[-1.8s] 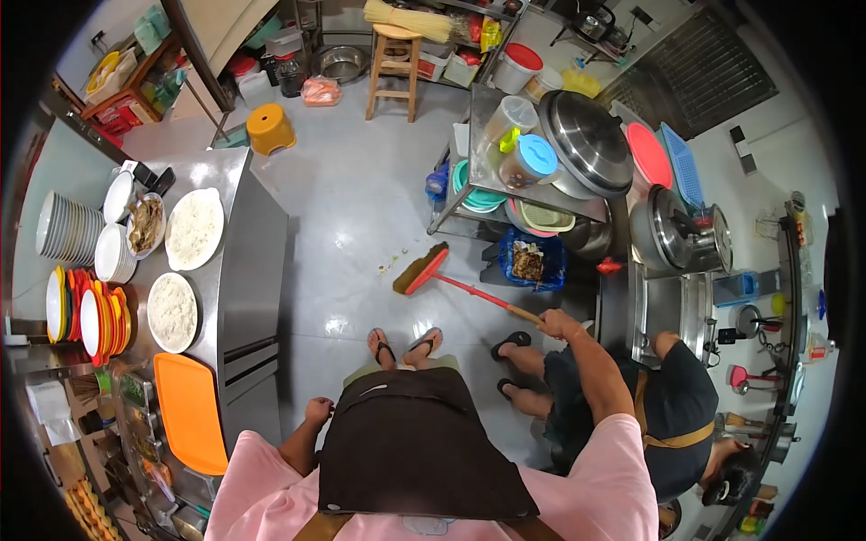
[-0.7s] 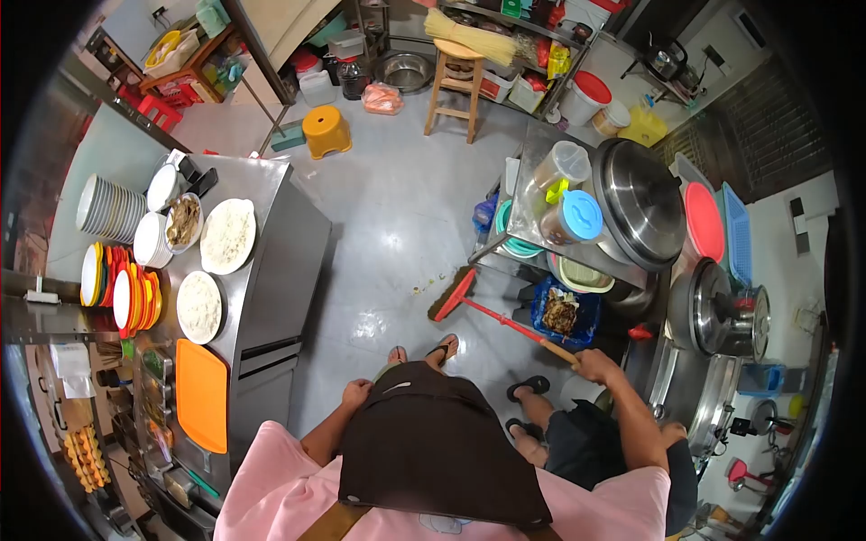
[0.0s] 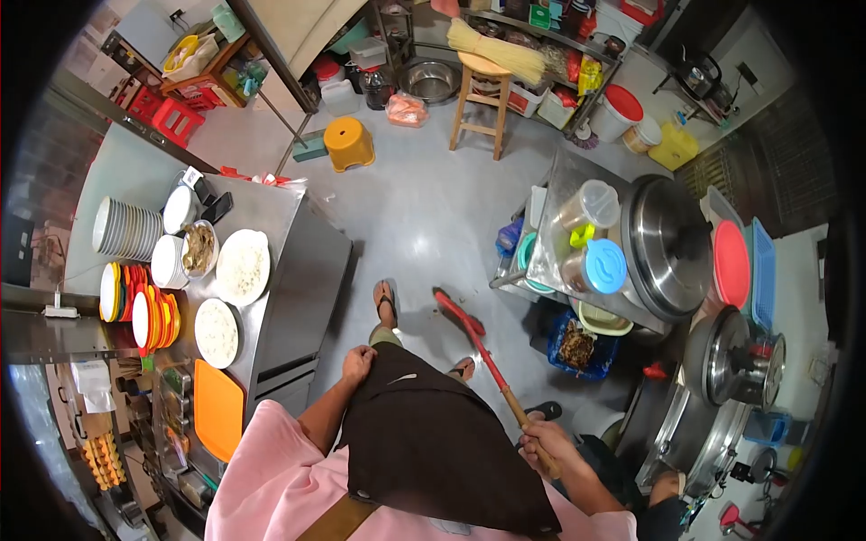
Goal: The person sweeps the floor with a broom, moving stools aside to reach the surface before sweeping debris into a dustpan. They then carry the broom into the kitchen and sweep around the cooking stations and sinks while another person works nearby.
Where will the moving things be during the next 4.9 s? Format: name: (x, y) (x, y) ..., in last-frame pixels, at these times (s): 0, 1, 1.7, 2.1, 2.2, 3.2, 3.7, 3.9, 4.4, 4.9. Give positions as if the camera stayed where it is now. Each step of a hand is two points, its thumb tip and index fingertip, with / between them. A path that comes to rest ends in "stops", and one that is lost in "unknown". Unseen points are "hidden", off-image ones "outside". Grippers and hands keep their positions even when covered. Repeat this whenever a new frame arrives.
red broom with wooden handle: (483, 356) (397, 113) (403, 63) (391, 41) (392, 39) (451, 202) (421, 267) (431, 266) (406, 288) (420, 289)
teal long-handled dustpan: (310, 145) (310, 145) (310, 145) (298, 71) (302, 76) (381, 114) (470, 121) (484, 132) (470, 185) (459, 210)
left hand: (372, 352)/(374, 355) (321, 145)/(324, 148) (255, 115)/(256, 121) (257, 71)/(247, 79) (261, 79)/(252, 84) (333, 60)/(329, 60) (428, 62)/(427, 61) (449, 75)/(450, 73) (460, 128)/(466, 125) (459, 150)/(470, 149)
right hand: (524, 427)/(520, 429) (423, 134)/(416, 142) (422, 66)/(417, 71) (389, 44)/(386, 47) (384, 42)/(382, 45) (382, 234)/(380, 240) (333, 306)/(334, 314) (336, 288)/(334, 297) (322, 285)/(316, 283) (329, 315)/(327, 317)

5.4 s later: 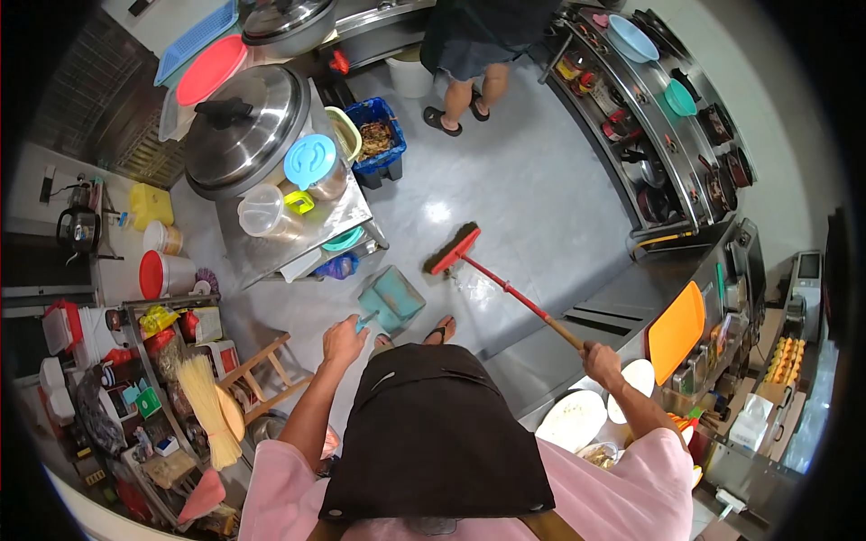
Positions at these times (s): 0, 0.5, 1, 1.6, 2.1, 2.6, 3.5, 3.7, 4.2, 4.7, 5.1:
red broom with wooden handle: (505, 285) (476, 299) (466, 312) (456, 299) (430, 314) (429, 330) (420, 309) (432, 269) (410, 327) (390, 328) (409, 300)
teal long-handled dustpan: (390, 299) (410, 280) (402, 284) (392, 293) (385, 292) (380, 297) (372, 300) (371, 301) (367, 301) (361, 309) (357, 302)
left hand: (366, 332)/(356, 325) (401, 297)/(397, 291) (391, 302)/(388, 297) (378, 304)/(376, 299) (377, 304)/(376, 299) (368, 297)/(369, 295) (351, 300)/(350, 297) (352, 300)/(351, 297) (347, 300)/(346, 298) (342, 296)/(342, 293) (335, 293)/(333, 289)
right hand: (582, 351)/(585, 349) (505, 376)/(505, 381) (492, 409)/(493, 412) (481, 397)/(485, 395) (470, 385)/(473, 395) (449, 420)/(451, 419) (446, 410)/(448, 410) (451, 355)/(456, 355) (460, 419)/(460, 425) (428, 413)/(427, 418) (424, 389)/(425, 392)

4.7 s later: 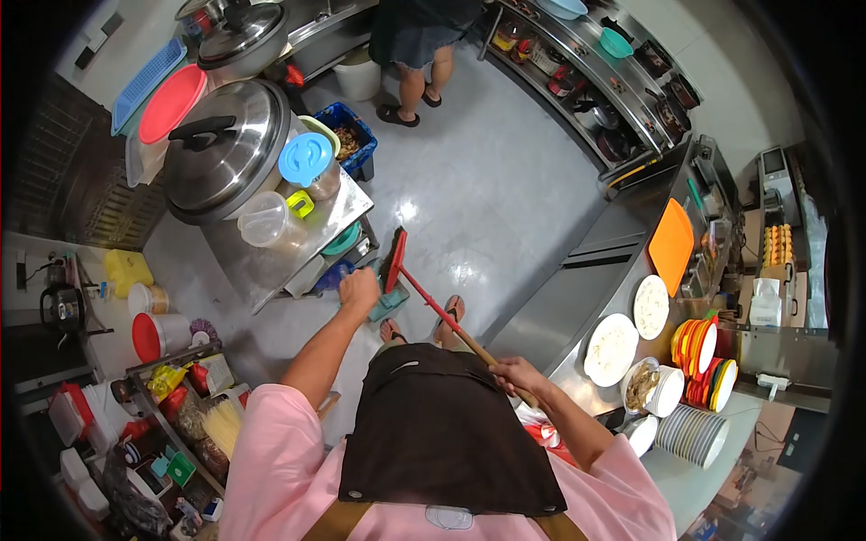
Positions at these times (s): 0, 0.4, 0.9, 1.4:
red broom with wooden handle: (428, 299) (435, 270) (443, 292) (440, 310)
right hand: (490, 370)/(489, 377) (475, 350)/(477, 355) (504, 387)/(502, 388) (502, 395)/(499, 397)

